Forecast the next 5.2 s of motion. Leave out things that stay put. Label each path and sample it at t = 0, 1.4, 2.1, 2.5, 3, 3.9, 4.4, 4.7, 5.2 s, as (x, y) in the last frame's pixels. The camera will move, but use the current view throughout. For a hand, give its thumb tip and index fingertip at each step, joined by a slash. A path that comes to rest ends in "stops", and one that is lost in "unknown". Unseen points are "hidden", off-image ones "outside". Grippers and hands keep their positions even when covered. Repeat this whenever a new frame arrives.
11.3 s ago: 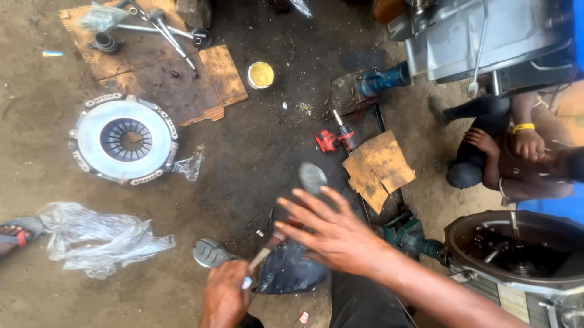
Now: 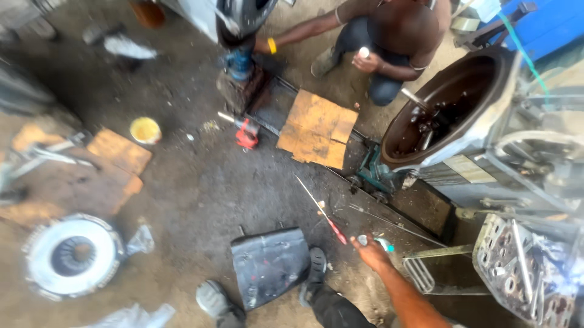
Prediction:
blue and white rag: hidden outside outside outside (228, 244) (221, 178) (216, 136) (230, 132) (240, 127)
dark gray headrest cushion: (271, 266) (271, 266) (271, 266) (271, 266) (275, 248) (252, 212) (251, 200) stops
long red-handled screwdriver: (324, 213) (305, 200) (305, 200) (305, 200) (305, 200) (305, 200) (305, 200) (305, 200) hidden
small metal bolt: hidden hidden hidden hidden hidden hidden (334, 115) (334, 112) (323, 107)
right hand: (346, 234)/(365, 225) outside outside (352, 289)/(356, 285) (253, 135)/(252, 134) (293, 102)/(291, 98) (343, 120)/(346, 116) (335, 116)/(339, 110) (324, 112)/(328, 106)

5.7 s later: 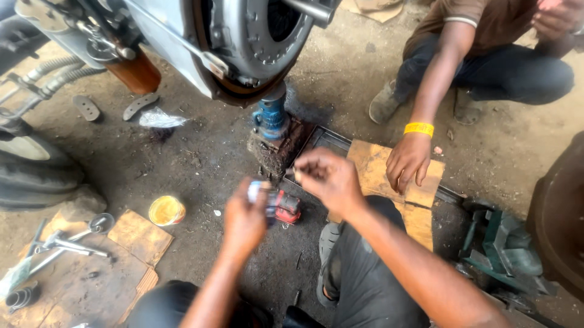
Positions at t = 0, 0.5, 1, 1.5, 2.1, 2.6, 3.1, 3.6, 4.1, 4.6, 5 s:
blue and white rag: (263, 197) (215, 205) (216, 204) (221, 202) (225, 201) (229, 200) stops
small metal bolt: (291, 171) (252, 88) (242, 82) hidden hidden hidden hidden hidden hidden hidden hidden
left hand: (266, 185)/(266, 188) (215, 192)/(214, 192) (217, 194)/(216, 195) (223, 193)/(221, 194) (227, 192)/(224, 194) (232, 192)/(231, 195) (234, 194)/(231, 194) (236, 196)/(233, 196) stops
right hand: (298, 175)/(297, 163) (258, 98)/(261, 90) (243, 86)/(248, 82) (246, 85)/(250, 81) (246, 86)/(252, 83) (244, 86)/(251, 85) (246, 83)/(251, 83) (248, 83)/(249, 84) stops

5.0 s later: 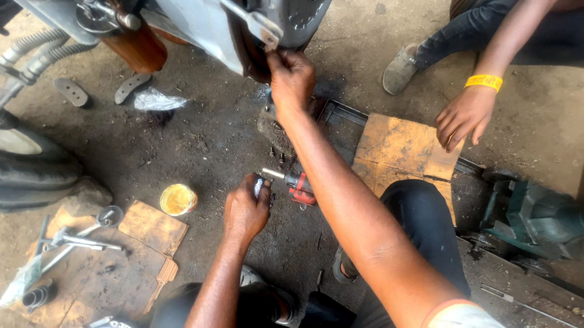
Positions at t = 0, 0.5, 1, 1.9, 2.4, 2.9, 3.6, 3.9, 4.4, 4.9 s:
red and black cordless impact wrench: (300, 187) (300, 187) (300, 187) (303, 186) (318, 148) (362, 137) (332, 98) (326, 92) stops
blue and white rag: (258, 188) (258, 187) (261, 186) (265, 199) (277, 166) (321, 131) (299, 97) stops
left hand: (265, 185)/(261, 181) (264, 185)/(260, 182) (268, 181)/(262, 177) (260, 178)/(262, 175) (258, 133)/(265, 133) (306, 92)/(319, 96) (282, 55)/(291, 62) (278, 53)/(289, 62) stops
right hand: (270, 53)/(268, 55) (269, 55)/(268, 56) (266, 56)/(266, 56) (299, 193)/(305, 182) (312, 159)/(315, 142) (339, 145)/(338, 125) (313, 111)/(314, 96) stops

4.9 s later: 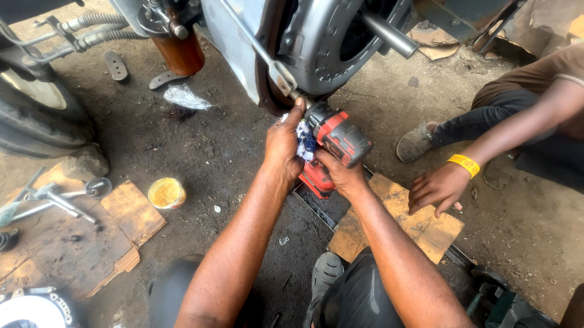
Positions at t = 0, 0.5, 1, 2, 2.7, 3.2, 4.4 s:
red and black cordless impact wrench: (332, 145) (330, 145) (333, 143) (365, 138) (323, 128) (317, 126) (441, 1)
blue and white rag: (305, 140) (304, 140) (306, 138) (327, 137) (290, 127) (289, 127) (348, 13)
left hand: (299, 100)/(308, 105) (299, 100)/(307, 106) (299, 98)/(309, 103) (323, 90)/(341, 87) (281, 74)/(295, 76) (280, 73)/(296, 79) outside
right hand: (317, 153)/(321, 142) (316, 155)/(320, 144) (317, 152)/(321, 142) (338, 151)/(340, 138) (302, 141)/(306, 123) (300, 141)/(305, 124) (361, 38)/(368, 11)

